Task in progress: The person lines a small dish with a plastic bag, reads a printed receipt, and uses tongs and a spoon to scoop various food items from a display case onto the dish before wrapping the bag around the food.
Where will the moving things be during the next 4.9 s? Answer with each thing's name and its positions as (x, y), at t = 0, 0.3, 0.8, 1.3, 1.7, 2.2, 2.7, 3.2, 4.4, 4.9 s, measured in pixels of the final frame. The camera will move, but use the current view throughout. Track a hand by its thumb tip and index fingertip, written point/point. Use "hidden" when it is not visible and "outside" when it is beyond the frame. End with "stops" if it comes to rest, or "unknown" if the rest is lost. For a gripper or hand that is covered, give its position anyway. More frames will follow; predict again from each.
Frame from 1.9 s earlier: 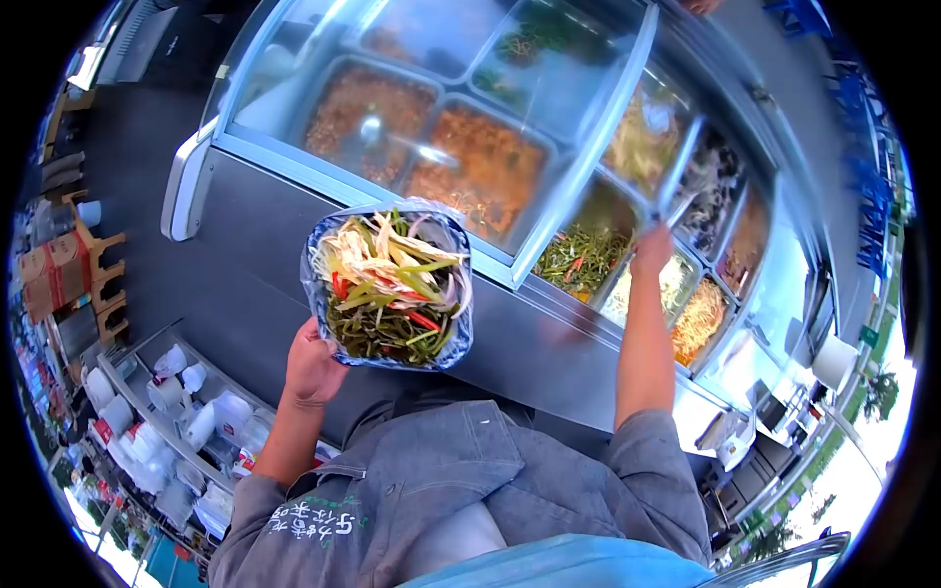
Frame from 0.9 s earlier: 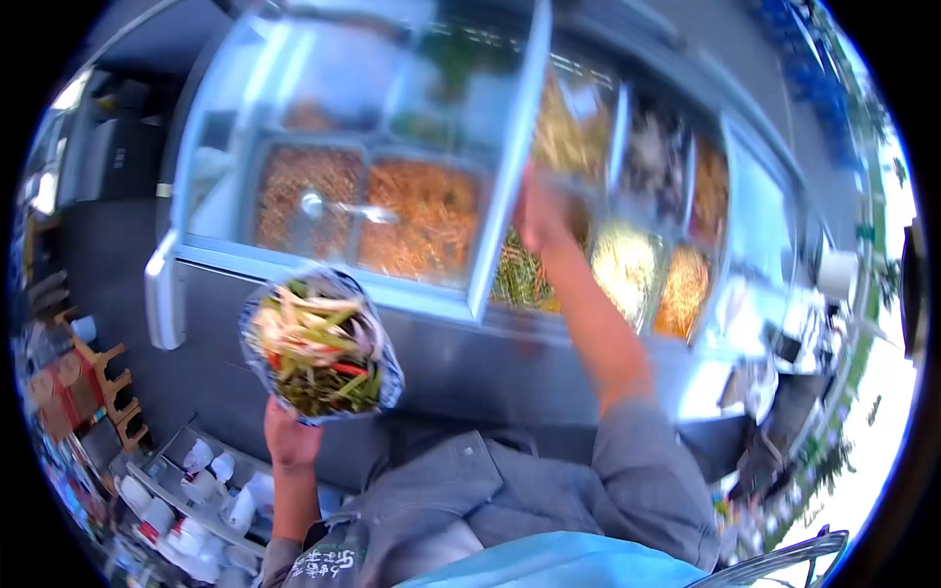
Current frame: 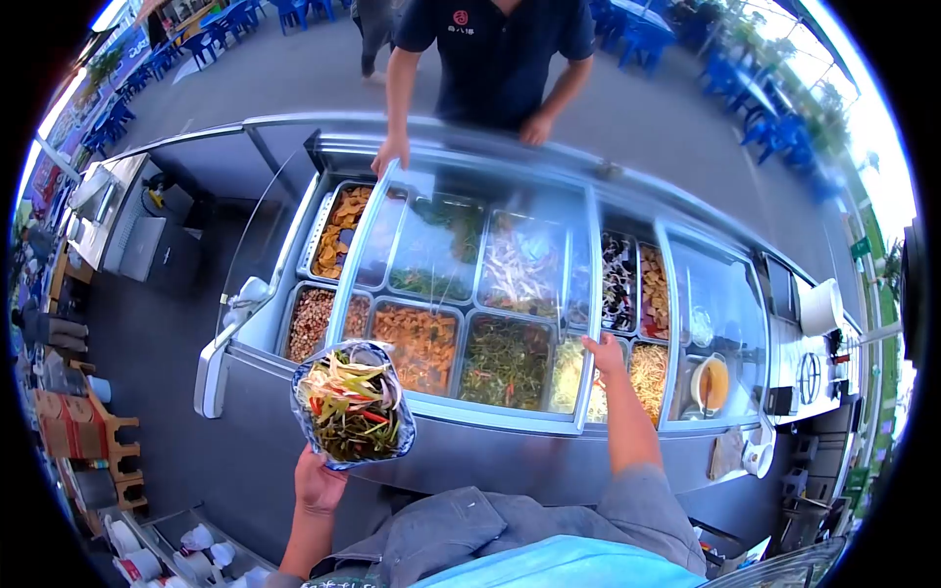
blue and white dish: (353, 404) (308, 417) (231, 370) (233, 356) (234, 352) (234, 355) (234, 364) (235, 370) (226, 364) (253, 332)
clear plastic bag: (353, 398) (309, 412) (232, 366) (234, 352) (235, 349) (236, 352) (235, 361) (235, 367) (226, 360) (252, 328)
metal spoon: (344, 334) (344, 334) (344, 334) (344, 334) (344, 334) (344, 334) (344, 334) (340, 340) (307, 334) (253, 351)
sliding glass lid: (470, 294) (492, 308) stops
sliding glass lid: (459, 294) (462, 311) (413, 296) (463, 293) (493, 294) (508, 297) hidden hidden hidden hidden
left hand: (321, 455)/(329, 422) (280, 449)/(288, 421) (199, 401)/(212, 381) (196, 387)/(211, 368) (198, 382)/(214, 362) (201, 384)/(217, 365) (202, 395)/(214, 376) (209, 400)/(220, 383) (209, 392)/(218, 377) (237, 362)/(245, 349)
right hand: (583, 335)/(593, 333) (403, 334)/(410, 317) (318, 349)/(321, 328) (351, 364)/(373, 353) (378, 369)/(397, 356) (409, 370)/(421, 360) (370, 348)/(369, 332) (334, 337)/(343, 337) (314, 336)/(310, 332) (251, 390)/(252, 373)

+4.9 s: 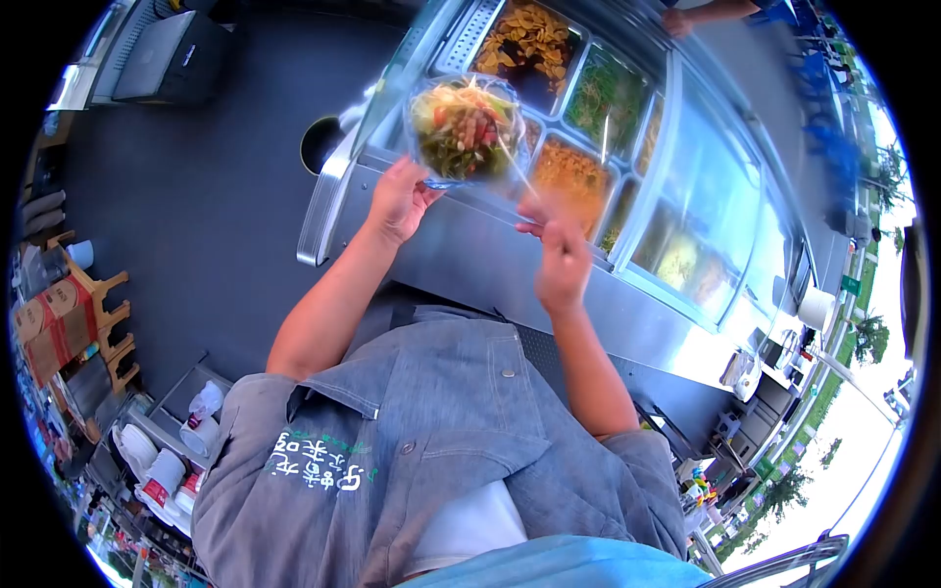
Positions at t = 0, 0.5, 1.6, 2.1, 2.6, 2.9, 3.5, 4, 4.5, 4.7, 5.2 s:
blue and white dish: (465, 132) (462, 135) (407, 162) (437, 141) (455, 133) (453, 133) (447, 141) (448, 142) (468, 138) (465, 136) (488, 156)
clear plastic bag: (465, 126) (462, 130) (407, 156) (436, 136) (455, 128) (453, 128) (447, 136) (449, 137) (470, 134) (467, 131) (491, 151)
metal spoon: (513, 165) (566, 131) (541, 158) (494, 158) (499, 150) (486, 157) (570, 130) (529, 151) (537, 157) stops
left hand: (424, 169)/(435, 152) (411, 171)/(423, 151) (368, 205)/(378, 183) (393, 183)/(405, 163) (403, 173)/(414, 154) (402, 173)/(414, 153) (399, 182)/(412, 158) (405, 177)/(415, 160) (415, 176)/(427, 151) (416, 179)/(431, 155) (431, 176)/(444, 158)
right hand: (548, 224)/(541, 200) (625, 200)/(610, 173) (575, 169)/(561, 162) (573, 203)/(550, 182) (520, 242)/(517, 216) (513, 250)/(507, 228) (614, 229)/(608, 194) (560, 160)/(551, 156) (600, 183)/(588, 185) (632, 187)/(618, 186) (678, 213)/(652, 193)

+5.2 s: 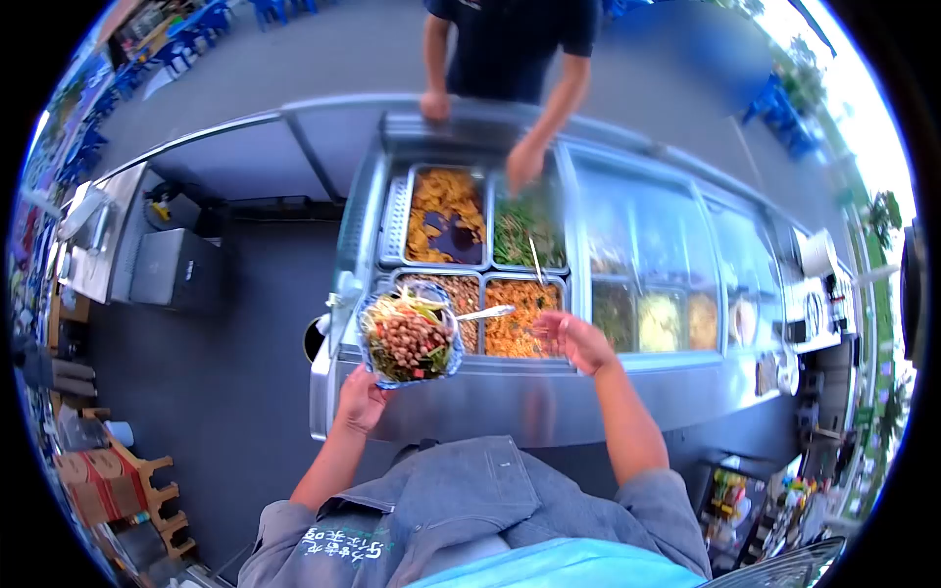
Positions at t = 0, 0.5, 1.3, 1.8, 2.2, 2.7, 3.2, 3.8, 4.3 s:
blue and white dish: (409, 334) (408, 331) (410, 314) (413, 310) (410, 308) (427, 284) (468, 273) stops
clear plastic bag: (409, 329) (409, 327) (410, 311) (414, 306) (411, 305) (428, 281) (469, 269) stops
metal tongs: (535, 260) (535, 260) (527, 284) (528, 307) (511, 301) (530, 305) (503, 290) (491, 294) (505, 298)
left hand: (373, 364)/(379, 347) (376, 371)/(381, 349) (379, 345)/(386, 326) (375, 338)/(384, 321) (374, 336)/(384, 317) (394, 306)/(404, 294) (439, 294)/(446, 285) stops
right hand: (570, 304)/(548, 297) (527, 289)/(528, 288) (527, 303)/(541, 308) (526, 321)/(536, 336) (512, 318)/(519, 320) (551, 324)/(557, 323) (518, 313)/(525, 302) stops

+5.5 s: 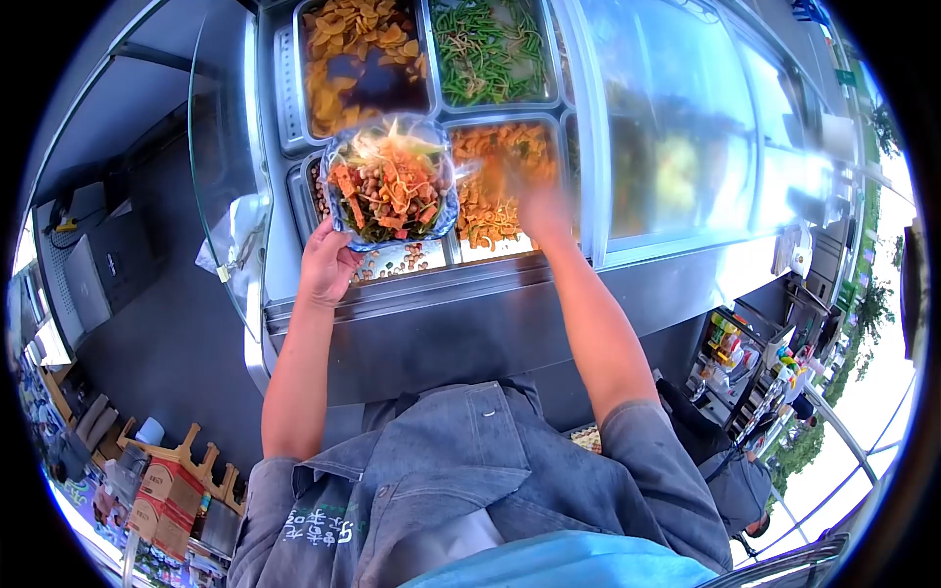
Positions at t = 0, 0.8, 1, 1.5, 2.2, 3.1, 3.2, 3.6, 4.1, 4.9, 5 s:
blue and white dish: (390, 182) (409, 177) (406, 179) (404, 180) (385, 198) (379, 221) (382, 266) (404, 315) (429, 339) (454, 309) (454, 309)
clear plastic bag: (390, 176) (409, 171) (405, 172) (403, 173) (384, 191) (379, 213) (382, 259) (403, 308) (428, 332) (449, 302) (449, 302)
metal tongs: (519, 173) (521, 171) (530, 164) (525, 195) (536, 150) (525, 124) stops
left hand: (346, 235)/(355, 209) (350, 225)/(367, 198) (346, 227)/(361, 201) (345, 227)/(359, 199) (330, 254)/(341, 225) (306, 304)/(310, 278) (318, 324)/(335, 291) (315, 342)/(342, 312) (314, 325)/(342, 310) (346, 263)/(370, 261) (349, 272)/(374, 273)
right hand: (525, 197)/(535, 198) (565, 196)/(561, 161) (583, 209)/(580, 171) (541, 228)/(555, 186) (533, 173)/(550, 170) (478, 214)/(444, 193) (485, 243)/(446, 220) (512, 304)/(472, 258) (533, 349)/(499, 287) (552, 334)/(534, 273) (551, 331)/(534, 275)

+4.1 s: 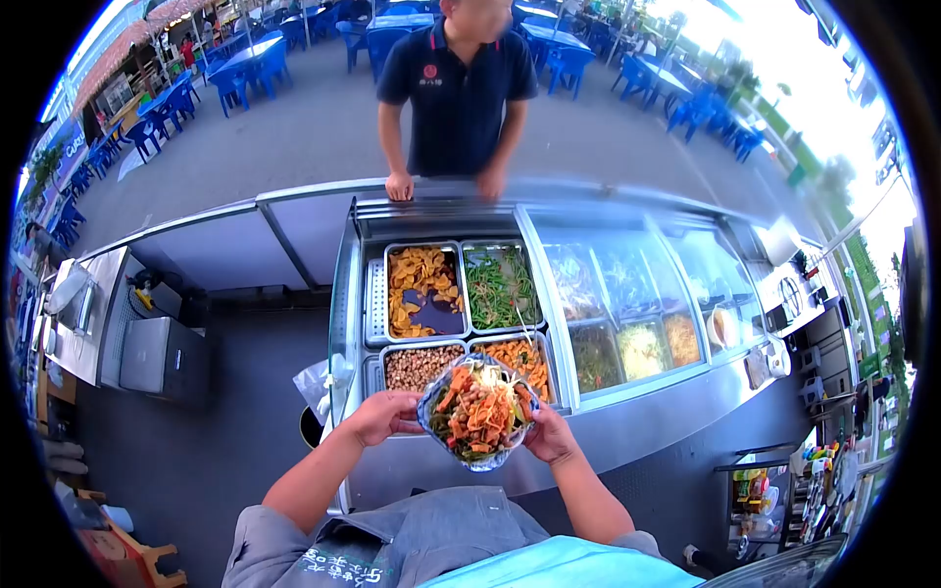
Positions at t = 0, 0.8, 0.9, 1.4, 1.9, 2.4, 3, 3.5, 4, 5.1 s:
blue and white dish: (478, 412) (492, 403) (491, 403) (500, 370) (488, 399) (488, 405) (485, 402) (483, 396) (486, 391) (493, 392)
clear plastic bag: (478, 407) (489, 399) (489, 399) (497, 363) (488, 391) (488, 396) (484, 394) (479, 387) (481, 385) (490, 385)
left hand: (414, 395)/(429, 396) (435, 372)/(446, 377) (438, 373)/(449, 381) (451, 370)/(451, 367) (462, 368)/(459, 369) (463, 366)/(461, 371) (461, 362)/(464, 370) (435, 363)/(433, 368) (436, 398)/(438, 389) (443, 393)/(440, 390)
right hand: (536, 409)/(515, 389) (547, 408)/(535, 387) (547, 409)/(535, 391) (541, 418)/(532, 398) (530, 417)/(521, 396) (528, 414)/(520, 394) (527, 413)/(520, 397) (531, 412)/(520, 400) (533, 410)/(522, 397) (538, 415)/(531, 393)

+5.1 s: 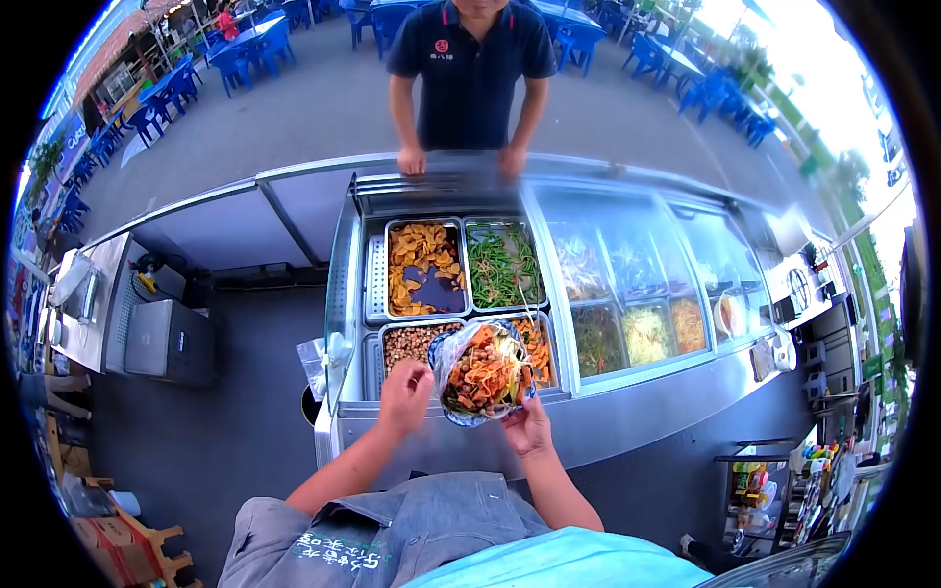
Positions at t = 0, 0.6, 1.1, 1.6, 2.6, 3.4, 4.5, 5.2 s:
blue and white dish: (481, 373) (478, 380) (478, 383) (471, 388) (463, 391) (479, 413) (544, 472) (519, 465)
clear plastic bag: (478, 366) (476, 370) (478, 372) (471, 374) (464, 381) (480, 404) (544, 462) (520, 459)
left hand: (429, 372)/(426, 369) (446, 347)/(440, 348) (461, 354)/(460, 356) (452, 355)/(450, 355) (474, 347)/(468, 346) (441, 372)/(451, 376) (512, 474)/(514, 460) (486, 480)/(487, 462)
right hand: (524, 397)/(519, 376) (517, 402)/(510, 384) (515, 399)/(511, 380) (508, 400)/(501, 381) (504, 407)/(498, 391) (526, 428)/(517, 406) (596, 440)/(575, 444) (578, 437)/(576, 437)

